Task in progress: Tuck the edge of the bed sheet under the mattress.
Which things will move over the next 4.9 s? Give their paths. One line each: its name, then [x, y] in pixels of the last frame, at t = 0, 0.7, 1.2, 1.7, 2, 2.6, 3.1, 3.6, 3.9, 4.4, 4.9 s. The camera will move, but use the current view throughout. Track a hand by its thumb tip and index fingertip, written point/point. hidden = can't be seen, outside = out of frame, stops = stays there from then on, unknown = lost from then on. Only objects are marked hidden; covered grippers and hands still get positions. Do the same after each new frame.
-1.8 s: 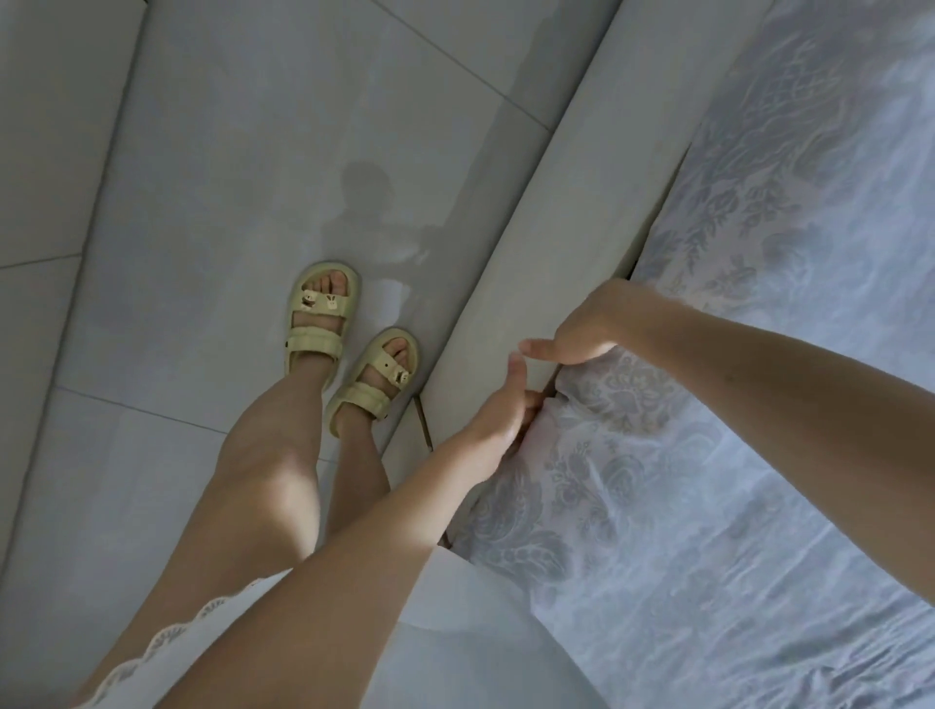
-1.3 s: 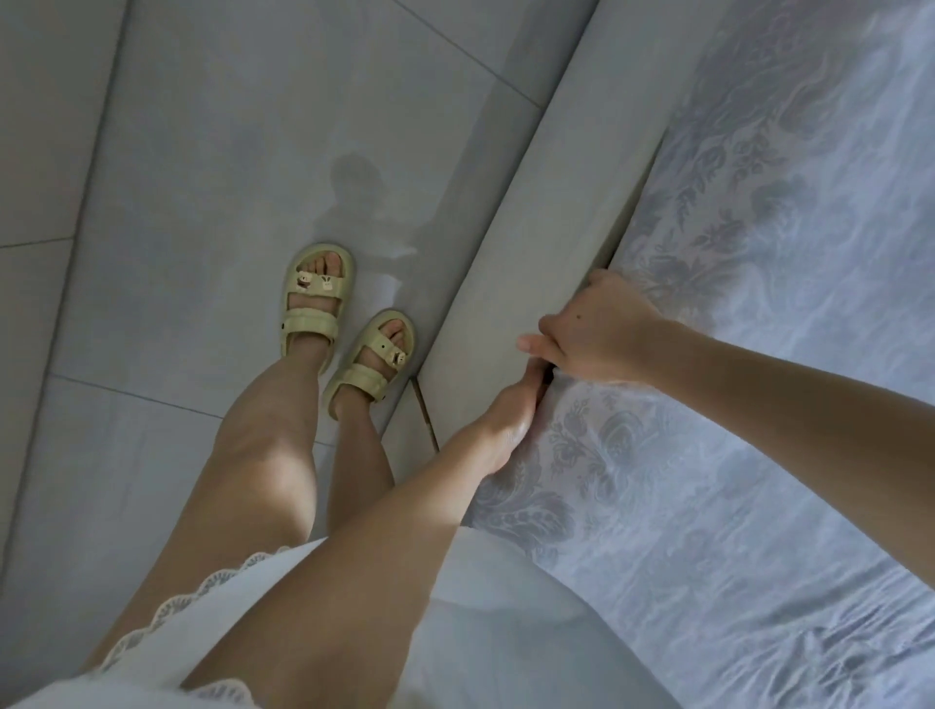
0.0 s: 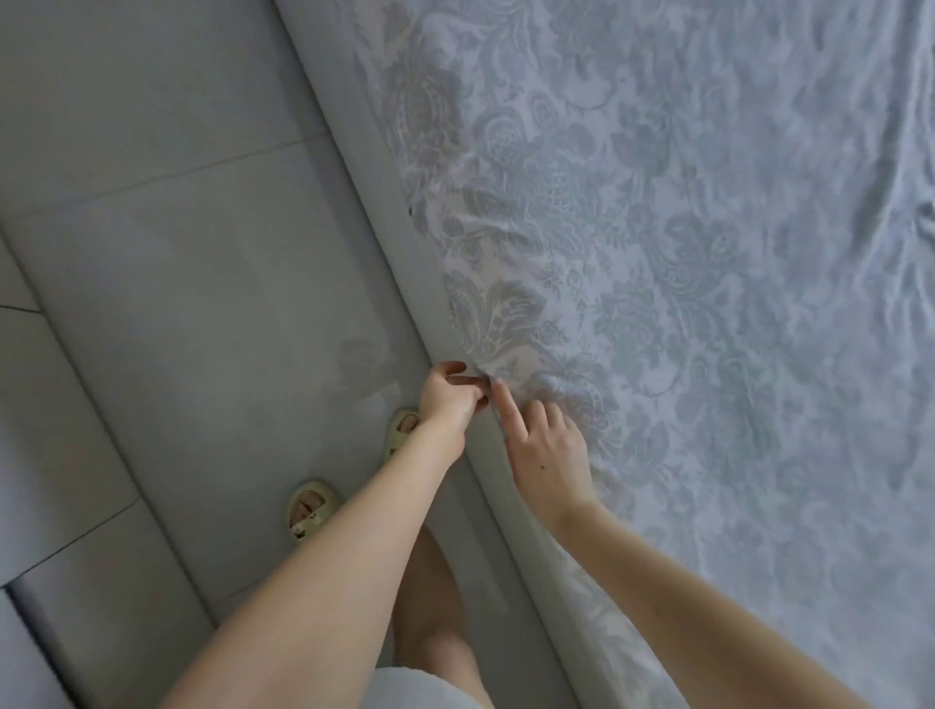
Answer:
grey floral bed sheet: [687, 292] [668, 297] [741, 413] [704, 441] [696, 453] [727, 533] [761, 587] [761, 611] [755, 600] [758, 539] [687, 30]
left hand: [486, 391]/[470, 369] [441, 331]/[431, 317] [498, 502]/[476, 477] [534, 505]/[542, 506] [534, 507]/[542, 519] [586, 620]/[573, 598] [607, 684]/[601, 647] [607, 702]/[612, 678] [574, 623]/[586, 617] [547, 591]/[526, 595] [385, 412]/[413, 393]
right hand: [522, 451]/[510, 378] [512, 472]/[523, 446] [586, 596]/[577, 594] [560, 596]/[571, 609] [561, 598]/[566, 616] [604, 697]/[604, 696] outside outside outside outside [819, 555]/[722, 531]

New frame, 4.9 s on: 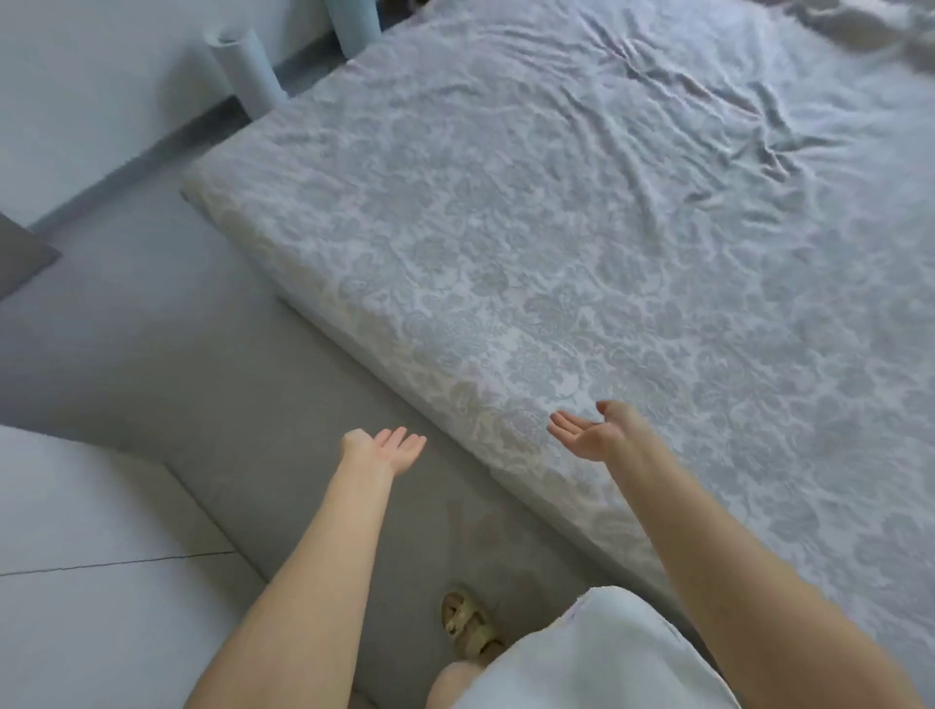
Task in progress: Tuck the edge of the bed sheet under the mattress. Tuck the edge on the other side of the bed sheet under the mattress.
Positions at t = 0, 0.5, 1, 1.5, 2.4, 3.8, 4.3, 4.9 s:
grey floral bed sheet: [643, 249] [643, 249] [643, 249] [643, 249] [643, 249] [643, 249] outside outside
left hand: [369, 438]/[389, 436] [22, 231]/[28, 209] outside outside outside outside outside outside
right hand: [588, 407]/[564, 424] [285, 205]/[267, 207] [69, 37]/[47, 28] outside outside outside outside outside

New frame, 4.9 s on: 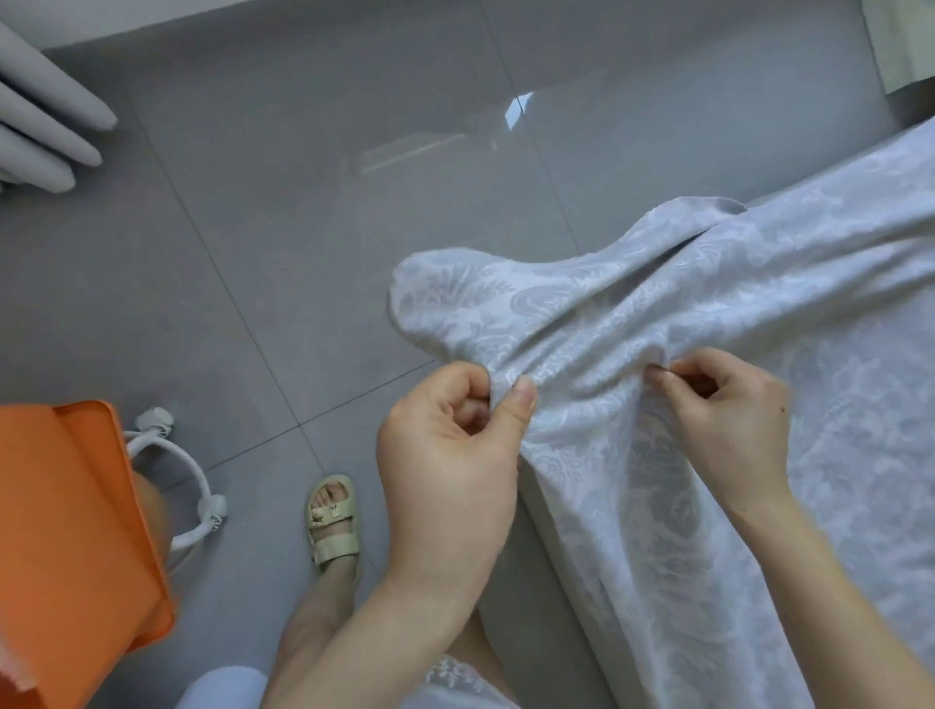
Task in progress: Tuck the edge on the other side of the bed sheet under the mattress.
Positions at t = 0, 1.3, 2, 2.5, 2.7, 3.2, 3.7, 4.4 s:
grey floral bed sheet: [730, 380] [838, 472] [767, 513] [750, 606] [775, 688] outside outside outside
left hand: [529, 362]/[488, 410] [515, 390]/[484, 428] [551, 597]/[543, 569] [608, 663]/[600, 660] outside outside outside outside
right hand: [650, 363]/[662, 390] [491, 457]/[488, 428] [705, 657]/[759, 633] [697, 662]/[733, 622] outside outside outside outside

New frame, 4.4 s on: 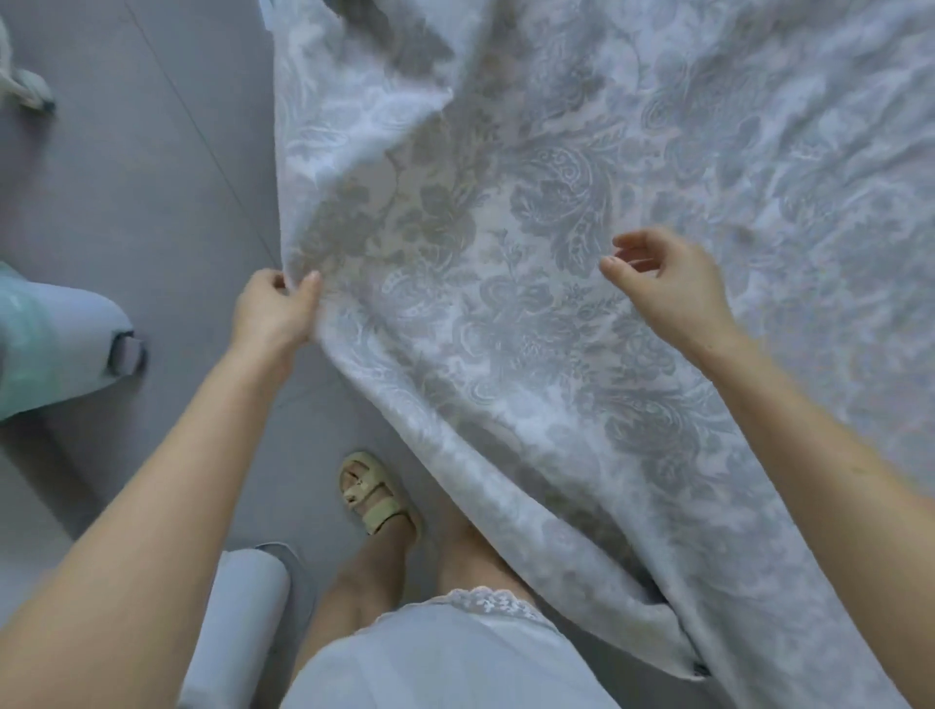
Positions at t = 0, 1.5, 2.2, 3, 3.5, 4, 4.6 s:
grey floral bed sheet: [643, 307] outside outside outside outside outside outside
left hand: [321, 271]/[310, 284] outside outside outside outside outside outside
right hand: [602, 256]/[610, 243] outside outside outside outside outside outside

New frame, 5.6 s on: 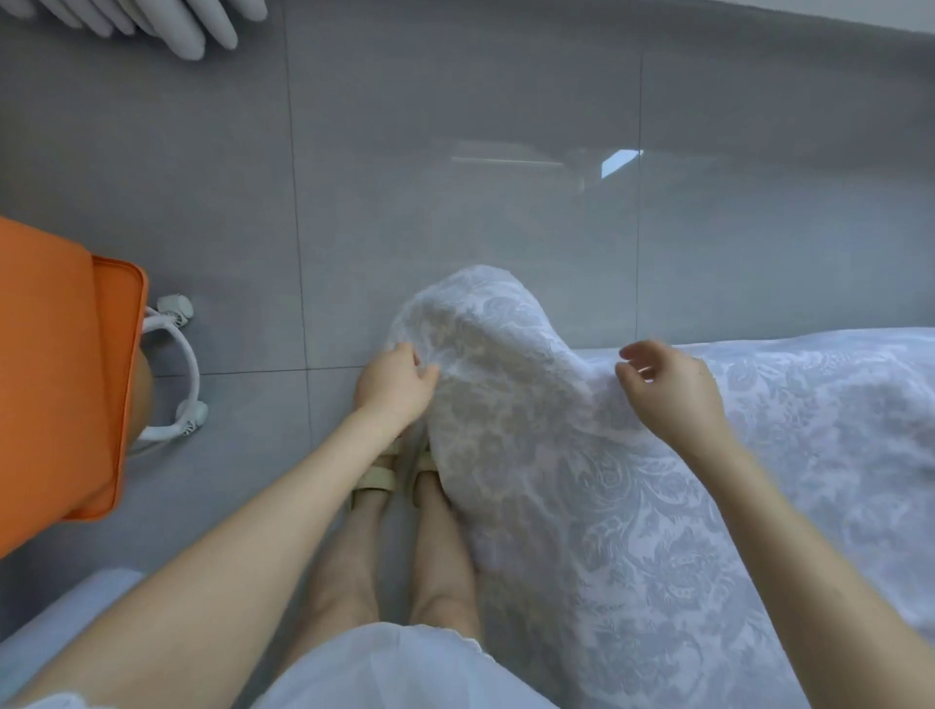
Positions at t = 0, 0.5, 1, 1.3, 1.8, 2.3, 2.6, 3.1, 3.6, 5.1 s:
grey floral bed sheet: [687, 504] [744, 565] [804, 635] [775, 568] [742, 456] [742, 448] [753, 441] [787, 465] [832, 506] [770, 492]
left hand: [432, 360]/[415, 363] [577, 350]/[572, 355] [563, 414]/[560, 449] [604, 351]/[579, 375] [564, 345]/[551, 357] [565, 325]/[586, 342] [643, 343]/[673, 375] [779, 403]/[770, 447] [737, 377]/[771, 424] [561, 312]/[585, 347]
right hand: [624, 361]/[621, 352] [618, 427]/[639, 382] [719, 534]/[708, 499] [678, 404]/[665, 382] [605, 319]/[593, 369] [595, 324]/[592, 384] [713, 318]/[676, 383] [630, 334]/[625, 419] [723, 349]/[740, 418] [648, 329]/[669, 396]

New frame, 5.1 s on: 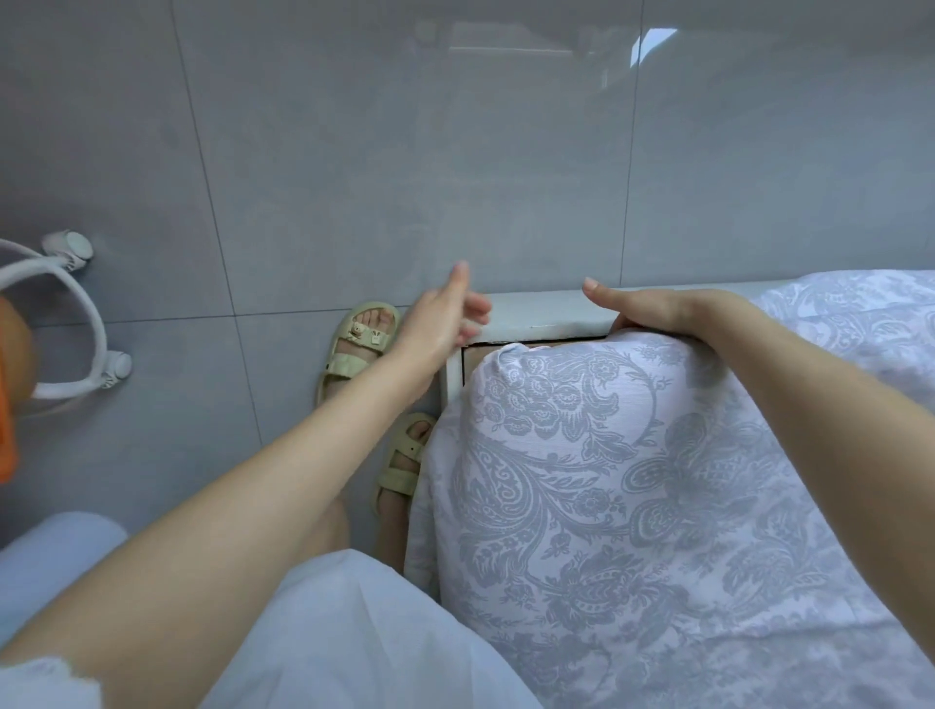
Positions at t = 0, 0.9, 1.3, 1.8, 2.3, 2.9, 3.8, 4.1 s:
grey floral bed sheet: [701, 504] [635, 544] [638, 529] [667, 537] [671, 586] [552, 620] [531, 677] outside
left hand: [458, 264]/[492, 310] [463, 407]/[512, 436] [446, 407]/[500, 424] [477, 372]/[459, 358] [437, 422]/[464, 430] [451, 534]/[455, 531] [418, 574]/[417, 585] [474, 602]/[518, 597]
right hand: [577, 286]/[602, 371] [456, 396]/[486, 384] [456, 371]/[505, 364] [501, 285]/[518, 326] [511, 530]/[540, 476] [519, 517]/[551, 471] [397, 630]/[461, 606] [410, 696]/[472, 638]

